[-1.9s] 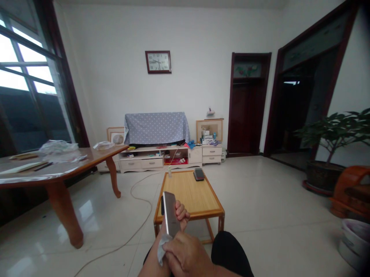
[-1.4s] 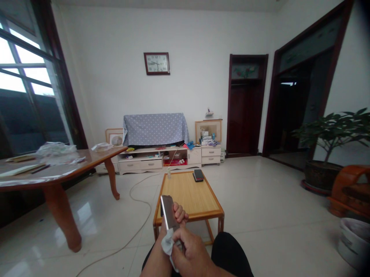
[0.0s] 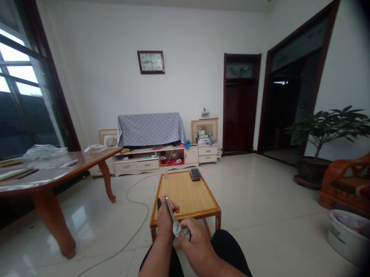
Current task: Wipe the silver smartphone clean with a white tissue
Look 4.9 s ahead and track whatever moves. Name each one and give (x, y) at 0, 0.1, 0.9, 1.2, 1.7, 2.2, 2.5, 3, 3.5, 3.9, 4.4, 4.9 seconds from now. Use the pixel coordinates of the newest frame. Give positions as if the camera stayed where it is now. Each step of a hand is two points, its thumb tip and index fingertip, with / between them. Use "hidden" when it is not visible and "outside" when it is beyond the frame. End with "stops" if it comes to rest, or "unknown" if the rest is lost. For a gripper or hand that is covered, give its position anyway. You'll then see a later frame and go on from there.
silver smartphone: (170, 210) (172, 208) (190, 204) (192, 197) (196, 201) (194, 205) (194, 202) (188, 206) (186, 206) (181, 207) (178, 205) (179, 204)
white tissue: (179, 229) (181, 226) (203, 203) (210, 196) (209, 199) (203, 204) (206, 198) (195, 205) (193, 207) (188, 209) (190, 201) (194, 197)
left hand: (165, 197)/(173, 208) (165, 196)/(174, 207) (190, 203)/(188, 197) (193, 205)/(192, 198) (193, 206)/(196, 200) (190, 208)/(196, 199) (188, 207)/(193, 198) (184, 209)/(191, 200) (184, 209)/(190, 202) (180, 211)/(185, 205) (177, 211)/(181, 205) (178, 209)/(181, 203)
right hand: (179, 233)/(179, 234) (181, 228)/(180, 230) (200, 206)/(199, 208) (209, 194)/(207, 194) (208, 193)/(206, 194) (200, 199)/(201, 202) (201, 195)/(201, 198) (194, 200)/(194, 203) (193, 200)/(193, 204) (187, 203)/(187, 207) (186, 199)/(187, 202) (189, 194)/(190, 197)

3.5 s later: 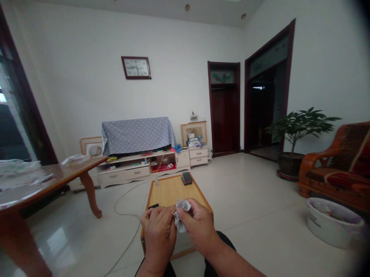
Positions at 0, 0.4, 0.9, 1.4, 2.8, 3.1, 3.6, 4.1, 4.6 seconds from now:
silver smartphone: (175, 213) (169, 214) (167, 213) (167, 211) (172, 207) (175, 200) (176, 199) (175, 201) (173, 208)
white tissue: (182, 213) (176, 216) (178, 207) (182, 202) (187, 203) (193, 191) (187, 195) (182, 201) (182, 201)
left hand: (173, 217)/(179, 208) (169, 219)/(174, 212) (165, 220)/(170, 212) (166, 217)/(169, 210) (175, 213)/(177, 205) (170, 212)/(171, 205) (170, 213)/(170, 206) (169, 214)/(172, 207) (169, 216)/(172, 209)
right hand: (180, 206)/(182, 210) (175, 210)/(176, 214) (174, 205)/(175, 209) (177, 200)/(178, 203) (187, 206)/(184, 204) (193, 188)/(190, 189) (184, 190)/(187, 192) (181, 198)/(180, 200) (177, 201)/(176, 200)

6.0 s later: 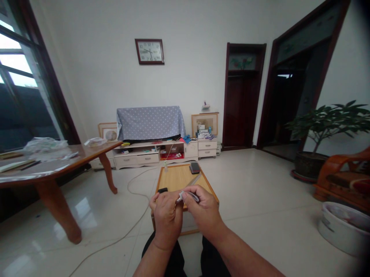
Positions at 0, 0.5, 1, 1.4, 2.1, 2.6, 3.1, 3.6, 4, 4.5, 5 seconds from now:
white tissue: (186, 196) (193, 189) (202, 181) (208, 178) (217, 180) (212, 180) (195, 191) (201, 188) (199, 192) (202, 186) (204, 180)
left hand: (180, 199)/(184, 195) (182, 200)/(185, 195) (184, 202)/(184, 196) (186, 200)/(186, 194) (181, 192)/(181, 188) (180, 191)/(181, 188) (182, 198)/(184, 192) (181, 205)/(186, 199) (178, 206)/(184, 198) stops
right hand: (187, 192)/(185, 192) (191, 186)/(190, 188) (199, 180)/(197, 182) (205, 178)/(203, 179) (212, 179)/(208, 178) (208, 180)/(208, 181) (192, 188)/(188, 188) (195, 188)/(193, 191) (193, 190)/(190, 191) (194, 187)/(192, 188) (198, 178)/(198, 180)

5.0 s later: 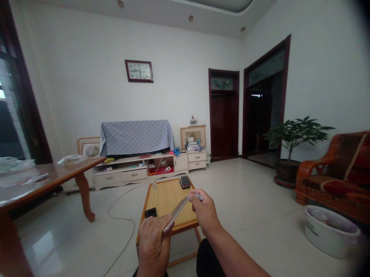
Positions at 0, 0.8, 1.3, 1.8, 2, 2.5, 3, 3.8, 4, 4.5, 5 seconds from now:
silver smartphone: (176, 213) (168, 208) (179, 228) (171, 215) (169, 219) (173, 214) (167, 220) (167, 217) (171, 210) (164, 218) (166, 217)
white tissue: (194, 197) (189, 194) (192, 203) (188, 198) (179, 209) (168, 219) (172, 208) (172, 205) (161, 219) (169, 207) (173, 204)
left hand: (169, 227)/(172, 219) (161, 213)/(161, 208) (176, 226)/(177, 227) (171, 223)/(173, 217) (171, 224)/(174, 217) (168, 226)/(173, 219) (167, 227)/(170, 220) (167, 226)/(169, 219) (164, 225)/(168, 226) (167, 224)/(169, 219) (167, 224)/(169, 219)
right hand: (188, 195)/(188, 198) (188, 198)/(185, 195) (187, 207)/(187, 208) (188, 198)/(183, 197) (178, 213)/(173, 207) (172, 217)/(165, 215) (175, 215)/(169, 206) (174, 214)/(167, 205) (169, 222)/(161, 211) (173, 214)/(166, 206) (173, 213)/(167, 204)

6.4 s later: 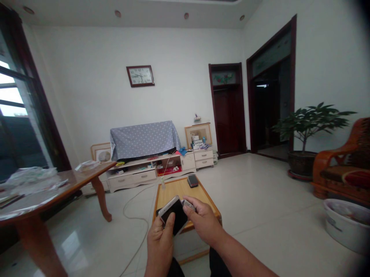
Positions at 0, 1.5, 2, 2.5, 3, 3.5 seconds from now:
silver smartphone: (174, 216) (178, 210) (176, 212) (176, 217) (181, 209) (180, 211)
white tissue: (187, 204) (190, 195) (185, 201) (184, 207) (196, 192) (195, 195)
left hand: (174, 216)/(174, 207) (176, 219)/(176, 212) (176, 220)/(177, 214) (177, 222)/(179, 217) (178, 222)/(179, 216) (177, 217)/(175, 212)
right hand: (185, 207)/(181, 198) (191, 196)/(190, 198) (184, 202)/(183, 205) (182, 205)/(181, 208) (193, 193)/(192, 195) (194, 196)/(193, 195)

